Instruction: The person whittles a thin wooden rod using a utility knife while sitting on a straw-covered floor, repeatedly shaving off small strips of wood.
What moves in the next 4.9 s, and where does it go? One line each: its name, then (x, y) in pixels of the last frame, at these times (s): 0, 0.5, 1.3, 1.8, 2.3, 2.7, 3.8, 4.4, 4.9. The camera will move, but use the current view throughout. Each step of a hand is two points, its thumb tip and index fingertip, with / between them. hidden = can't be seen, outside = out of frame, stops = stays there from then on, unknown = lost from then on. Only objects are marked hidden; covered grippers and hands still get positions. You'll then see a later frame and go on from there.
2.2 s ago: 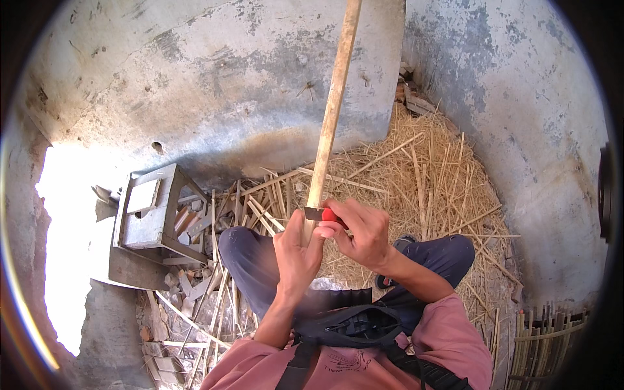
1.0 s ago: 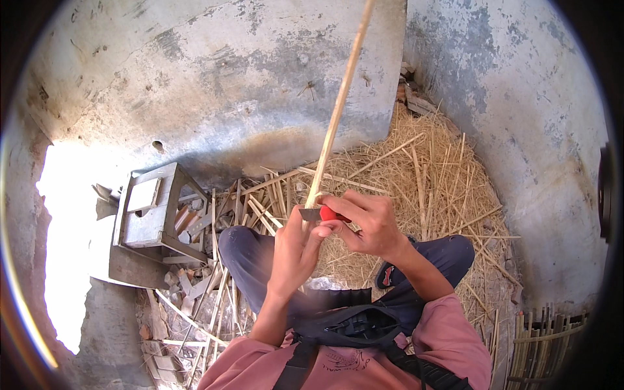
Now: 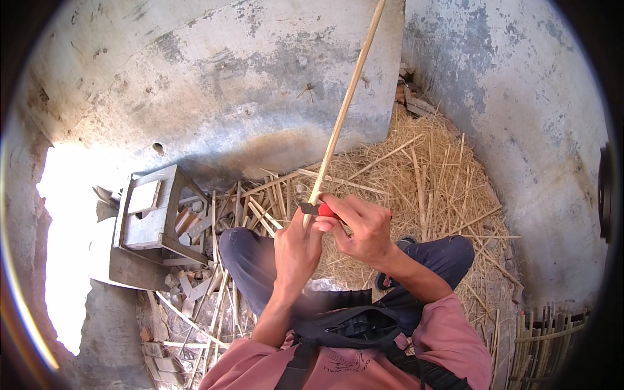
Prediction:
long thin bamboo strip: (331, 144) (317, 139) (334, 137) (346, 139) (337, 141) (335, 143) (318, 148) (323, 146) (324, 143)
red utility knife: (327, 211) (323, 208) (335, 210) (336, 213) (332, 211) (329, 209) (324, 223) (324, 221) (325, 213)
left hand: (323, 217)/(320, 215) (322, 215)/(317, 213) (330, 222)/(318, 222) (330, 224)/(315, 223) (324, 226)/(312, 222) (319, 228)/(309, 226) (326, 238)/(322, 231) (323, 227)/(315, 232) (319, 220)/(318, 222)
right hand: (320, 221)/(325, 197) (317, 216)/(318, 194) (330, 222)/(329, 204) (329, 223)/(333, 205) (323, 220)/(332, 204) (322, 216)/(330, 198) (322, 235)/(322, 217) (320, 232)/(322, 213) (319, 224)/(324, 207)

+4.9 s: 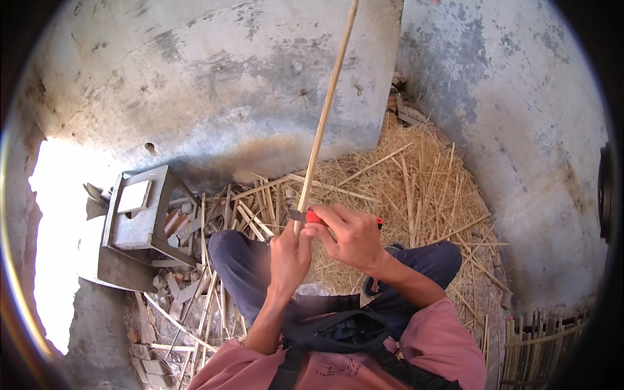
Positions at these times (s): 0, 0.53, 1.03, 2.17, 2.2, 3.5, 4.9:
long thin bamboo strip: (316, 148) (308, 147) (305, 145) (321, 149) (324, 150) (342, 204) (354, 180)
red utility knife: (316, 217) (313, 215) (311, 211) (325, 193) (326, 187) (393, 146) (394, 162)
left hand: (309, 224)/(308, 226) (307, 222)/(308, 224) (307, 218)/(308, 218) (315, 227)/(304, 229) (316, 230)/(305, 231) (309, 272)/(301, 279) (307, 243)/(306, 254)
right hand: (309, 228)/(315, 211) (310, 224)/(310, 205) (310, 220)/(311, 200) (323, 196)/(326, 181) (327, 189)/(330, 175) (388, 142)/(389, 141) (379, 154)/(371, 151)

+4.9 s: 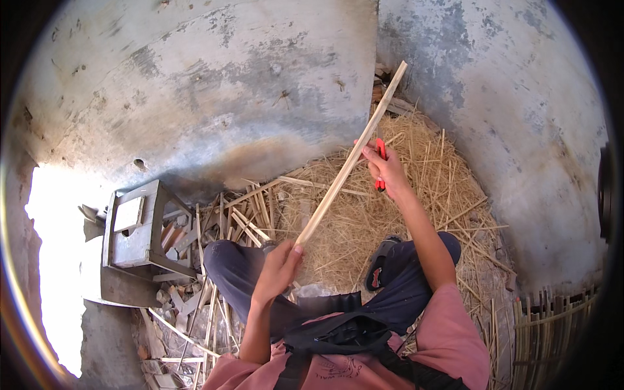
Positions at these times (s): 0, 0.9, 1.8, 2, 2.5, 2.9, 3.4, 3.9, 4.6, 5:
long thin bamboo strip: (341, 178) (322, 155) (330, 155) (301, 158) (311, 154) stops
red utility knife: (381, 156) (320, 224) (326, 210) (317, 225) (313, 232) (313, 230) (315, 226) (316, 219) stops
left hand: (299, 247)/(300, 258) (317, 241)/(303, 231) (310, 237)/(298, 233) (315, 240)/(296, 230) (317, 241)/(295, 226) (313, 235)/(296, 229) (315, 231)/(299, 231) (312, 228)/(296, 234) stops
right hand: (364, 150)/(357, 147) (315, 231)/(316, 217) (317, 220)/(321, 208) (311, 235)/(311, 221) (308, 243)/(308, 227) (309, 238)/(312, 225) (310, 233)/(313, 220) (309, 230)/(315, 214) (311, 224)/(315, 211) (310, 224)/(314, 210)

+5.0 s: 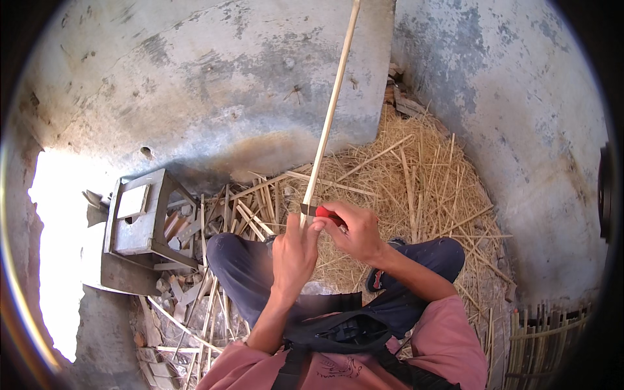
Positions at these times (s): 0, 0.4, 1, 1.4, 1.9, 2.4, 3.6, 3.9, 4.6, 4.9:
long thin bamboo strip: (321, 148) (324, 148) (337, 148) (329, 149) (324, 151) (324, 148) (335, 146) (326, 145) (332, 149) (333, 151)
red utility knife: (326, 214) (324, 211) (332, 213) (325, 220) (324, 220) (326, 214) (326, 216) (326, 213) (334, 200) (336, 197)
left hand: (320, 223)/(305, 227) (319, 221)/(305, 225) (323, 230)/(308, 226) (321, 228)/(313, 224) (321, 226)/(312, 229) (320, 220)/(311, 225) (320, 221)/(314, 223) (322, 220)/(319, 219) (314, 227)/(302, 235) (306, 229)/(297, 238)
right hand: (317, 223)/(322, 208) (324, 214)/(327, 198) (325, 219)/(329, 207) (320, 230)/(323, 217) (318, 230)/(323, 217) (318, 222)/(324, 208) (319, 223)/(323, 210) (321, 219)/(324, 206) (327, 208)/(332, 195) (327, 204)/(333, 191)

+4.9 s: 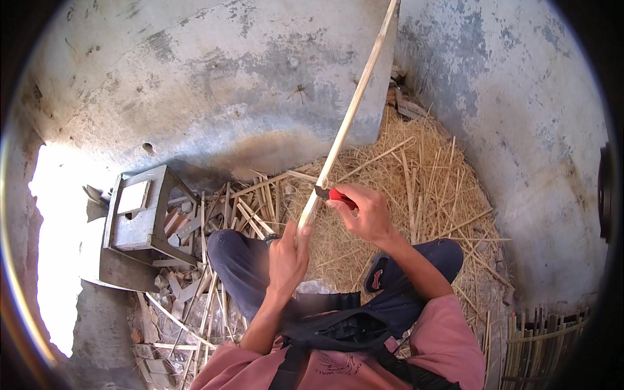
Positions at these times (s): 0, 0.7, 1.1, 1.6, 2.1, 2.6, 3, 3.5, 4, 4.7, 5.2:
long thin bamboo strip: (335, 150) (327, 175) (332, 213) (312, 194) (319, 155) (331, 154) (328, 155) (327, 152) (327, 150) (318, 150) (308, 155)
red utility knife: (337, 196) (352, 169) (411, 132) (380, 145) (325, 221) (322, 230) (319, 235) (318, 233) (320, 230) (324, 218) (323, 228)
left hand: (307, 227)/(298, 236) (302, 240)/(294, 249) (293, 278)/(285, 286) (286, 264)/(280, 269) (307, 241)/(294, 240) (317, 240)/(303, 238) (321, 242)/(308, 239) (322, 238)/(309, 239) (322, 236)/(307, 240) (319, 229)/(315, 228) (323, 234)/(312, 234)
right hand: (329, 203)/(335, 189) (342, 174)/(347, 167) (402, 131)/(404, 131) (372, 149)/(370, 151) (317, 230)/(322, 219) (318, 238)/(317, 225) (317, 245)/(314, 229) (316, 241)/(316, 229) (315, 239)/(316, 225) (318, 226)/(322, 213) (320, 236)/(318, 222)

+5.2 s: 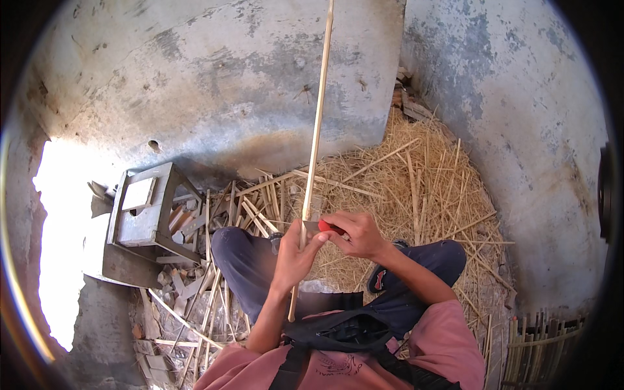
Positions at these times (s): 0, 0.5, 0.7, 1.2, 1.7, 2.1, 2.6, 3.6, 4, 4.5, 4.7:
long thin bamboo strip: (314, 154) (328, 153) (332, 153) (327, 150) (336, 150) (343, 151) (344, 150) (327, 153) stops
red utility knife: (328, 226) (328, 227) (328, 227) (329, 218) (329, 223) (330, 225) (329, 220) (339, 210) (331, 220) stops
right hand: (324, 235)/(323, 220) (325, 235)/(323, 220) (327, 235)/(325, 220) (324, 227)/(327, 211) (327, 233)/(326, 218) (327, 234)/(327, 219) (322, 231)/(329, 214) (330, 218)/(335, 203) (327, 228)/(329, 216) stops

